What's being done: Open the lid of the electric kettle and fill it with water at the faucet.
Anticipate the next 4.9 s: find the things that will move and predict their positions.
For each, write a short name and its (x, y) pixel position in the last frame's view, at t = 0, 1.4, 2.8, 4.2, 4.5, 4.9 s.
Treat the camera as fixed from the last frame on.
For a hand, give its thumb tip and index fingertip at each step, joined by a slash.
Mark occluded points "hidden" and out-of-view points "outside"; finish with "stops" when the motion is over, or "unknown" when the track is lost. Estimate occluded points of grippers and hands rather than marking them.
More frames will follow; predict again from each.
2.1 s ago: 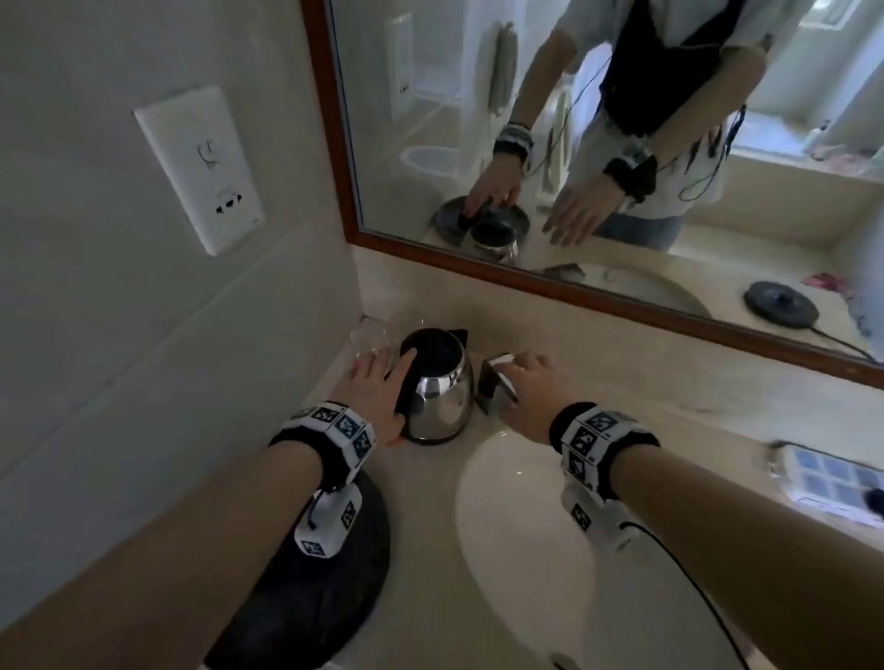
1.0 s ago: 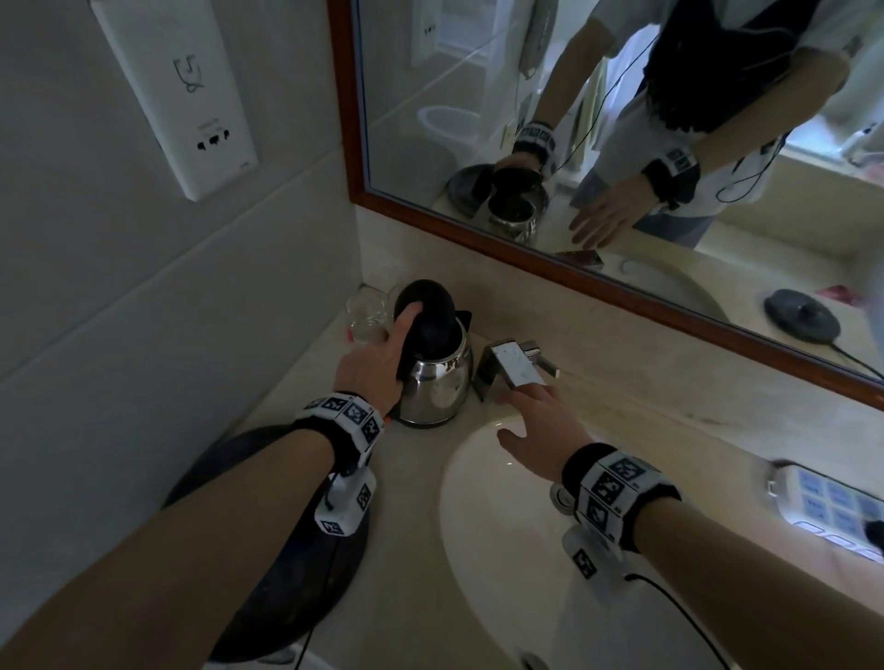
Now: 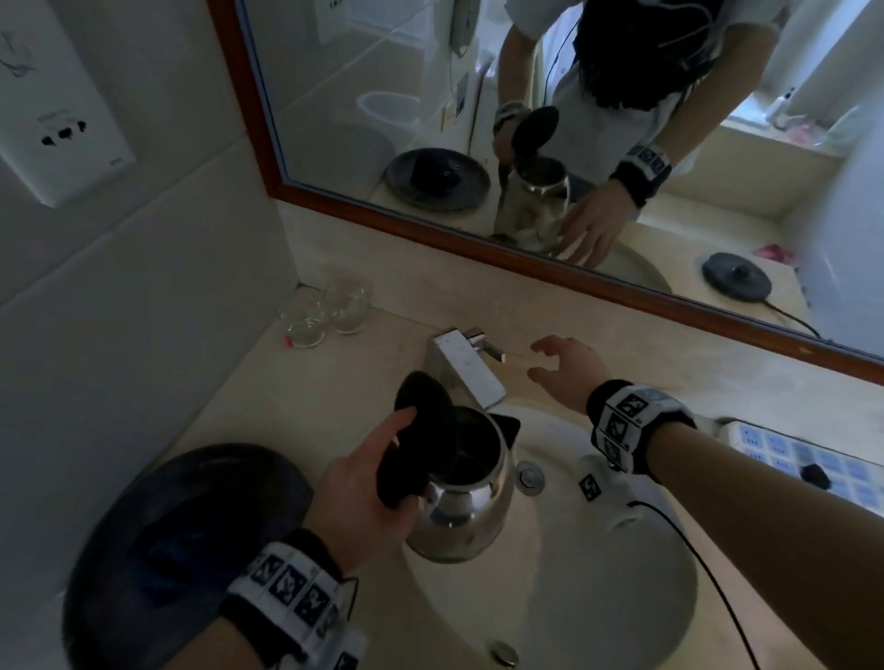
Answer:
stainless steel electric kettle: (459, 486) (492, 443) stops
left hand: (414, 494)/(417, 414) (466, 442)/(453, 379) stops
right hand: (528, 371)/(532, 349) (504, 351)/(506, 361) stops

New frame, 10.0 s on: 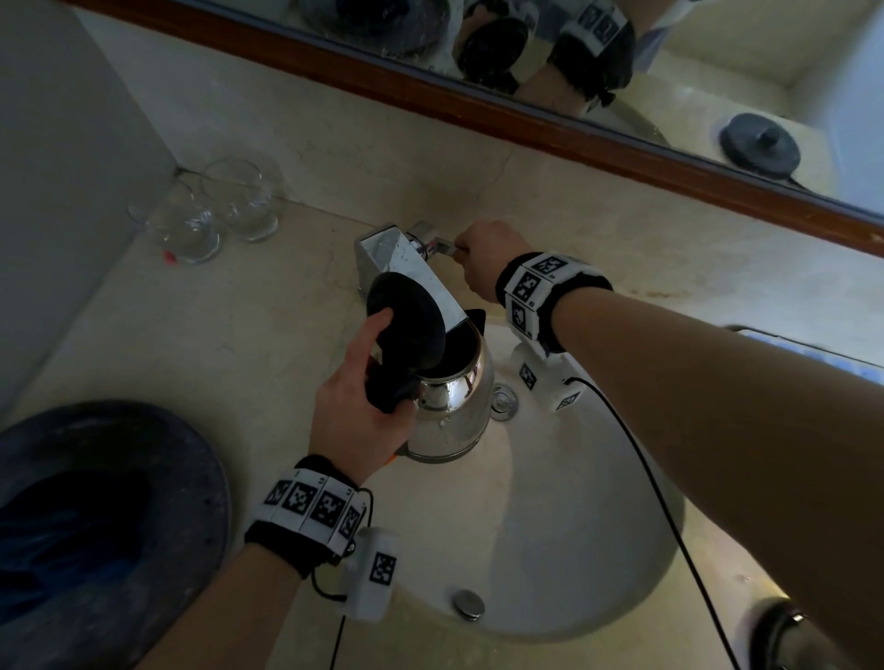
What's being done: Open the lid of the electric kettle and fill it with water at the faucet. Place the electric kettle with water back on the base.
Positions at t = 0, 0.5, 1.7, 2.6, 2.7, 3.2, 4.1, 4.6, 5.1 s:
stainless steel electric kettle: (445, 392) (445, 392) (444, 392) (441, 395) (440, 396) (442, 394) (472, 450) (538, 469) (635, 502)
left hand: (408, 395)/(387, 316) (409, 392)/(387, 314) (407, 392)/(389, 314) (407, 396)/(388, 318) (405, 396)/(388, 317) (408, 395)/(390, 315) (431, 440)/(450, 354) (476, 441)/(534, 381) (561, 358)/(558, 370)
right hand: (465, 255)/(468, 262) (464, 254)/(466, 261) (464, 254)/(466, 259) (463, 252)/(467, 260) (463, 252)/(467, 260) (456, 260)/(458, 257) (547, 399)/(510, 382) (606, 427)/(587, 394) (721, 439)/(694, 399)

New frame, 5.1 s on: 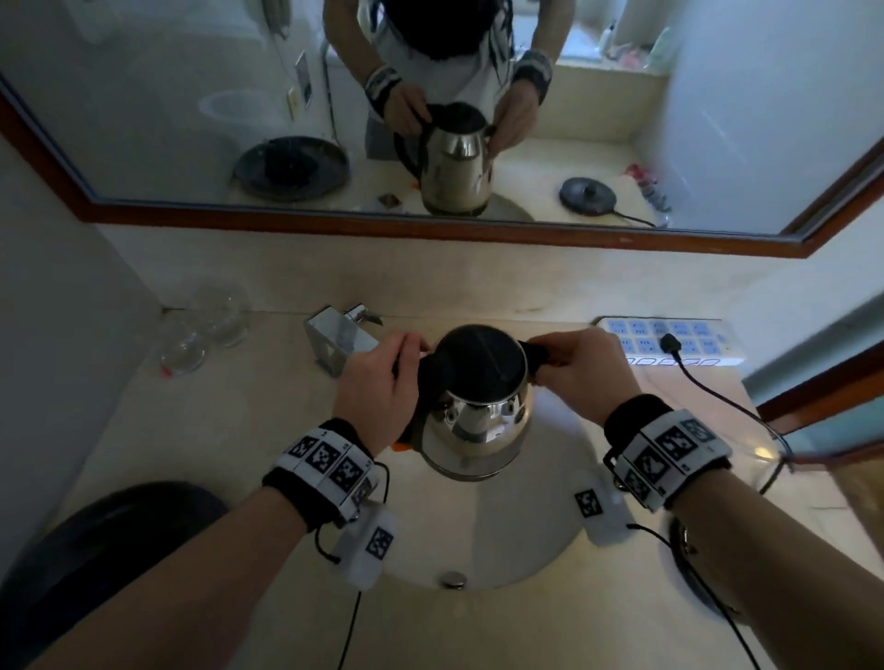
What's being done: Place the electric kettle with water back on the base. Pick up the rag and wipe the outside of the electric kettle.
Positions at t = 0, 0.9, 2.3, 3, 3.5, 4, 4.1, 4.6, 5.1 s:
stainless steel electric kettle: (477, 403) (878, 512) (876, 585) (856, 590) (856, 590) hidden hidden hidden hidden
dark blue rag: (97, 580) (97, 580) (97, 580) (97, 580) (97, 580) (97, 580) (97, 580) (97, 580) (72, 632)
left hand: (412, 336)/(426, 350) (787, 380)/(765, 397) (824, 497)/(793, 503) (778, 289)/(797, 300) (569, 231)/(588, 238) outside outside outside outside/(24, 661)
right hand: (539, 369)/(520, 352) outside outside outside (796, 198)/(749, 218) (168, 310)/(178, 319) (75, 366)/(95, 369) (31, 649)/(40, 575) (81, 647)/(59, 603)

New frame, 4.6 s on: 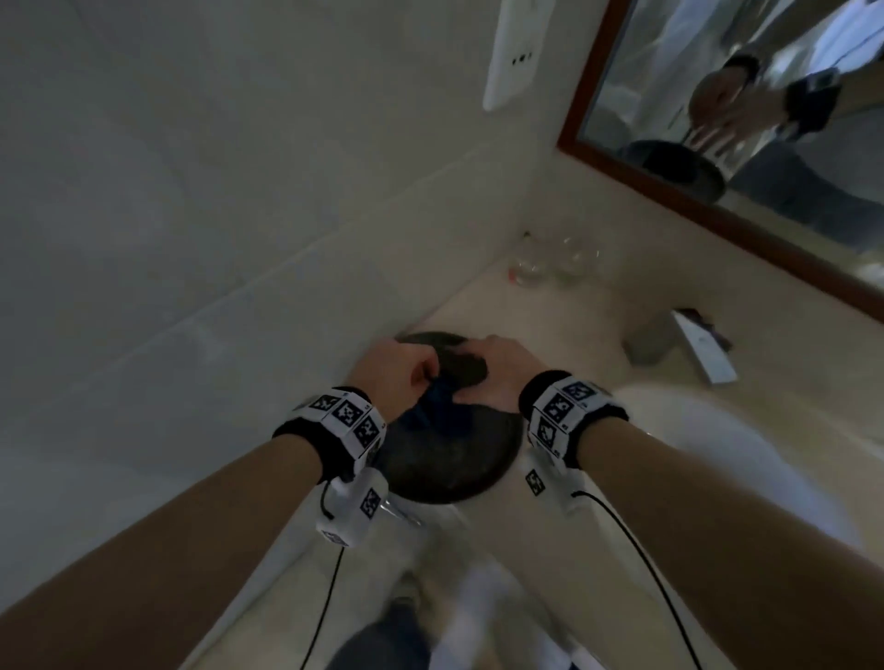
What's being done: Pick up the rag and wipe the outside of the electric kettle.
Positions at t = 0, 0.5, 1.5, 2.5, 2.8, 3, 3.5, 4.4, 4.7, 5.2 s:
dark blue rag: (439, 403) (415, 401) outside outside outside outside outside outside outside outside
left hand: (423, 376)/(434, 376) (397, 407)/(407, 399) (845, 375)/(880, 363) outside outside outside outside outside outside outside
right hand: (452, 398)/(456, 359) (421, 416)/(419, 380) outside outside outside outside outside outside outside outside

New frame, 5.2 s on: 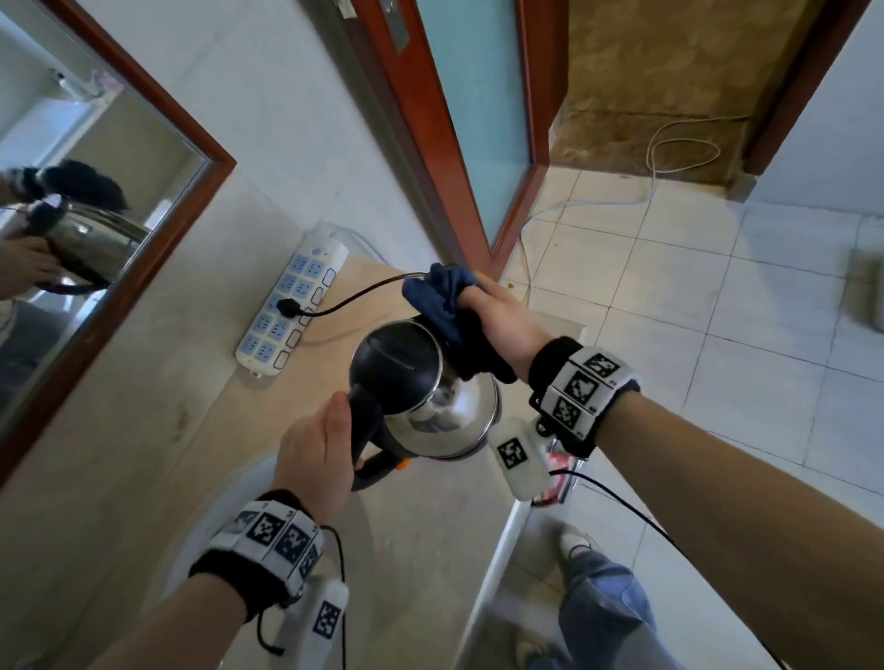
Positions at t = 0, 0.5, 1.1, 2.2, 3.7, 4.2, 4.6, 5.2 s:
stainless steel electric kettle: (421, 391) (422, 385) (416, 383) (418, 384) (411, 410) (414, 405) (414, 398) (410, 422)
dark blue rag: (453, 315) (468, 330) (452, 327) (460, 335) (480, 393) (462, 449) (429, 465) (461, 385)
left hand: (341, 395)/(354, 423) (331, 373)/(347, 383) (335, 320)/(343, 339) (353, 310)/(359, 321) (341, 433)/(329, 406) (338, 426)/(348, 437) (334, 423)/(351, 441) (307, 439)/(301, 432)
right hand: (465, 301)/(451, 301) (465, 315)/(443, 320) (429, 314)/(424, 323) (436, 330)/(425, 344) (475, 408)/(485, 389) (450, 469)/(469, 442) (418, 488)/(446, 470) (454, 394)/(466, 361)

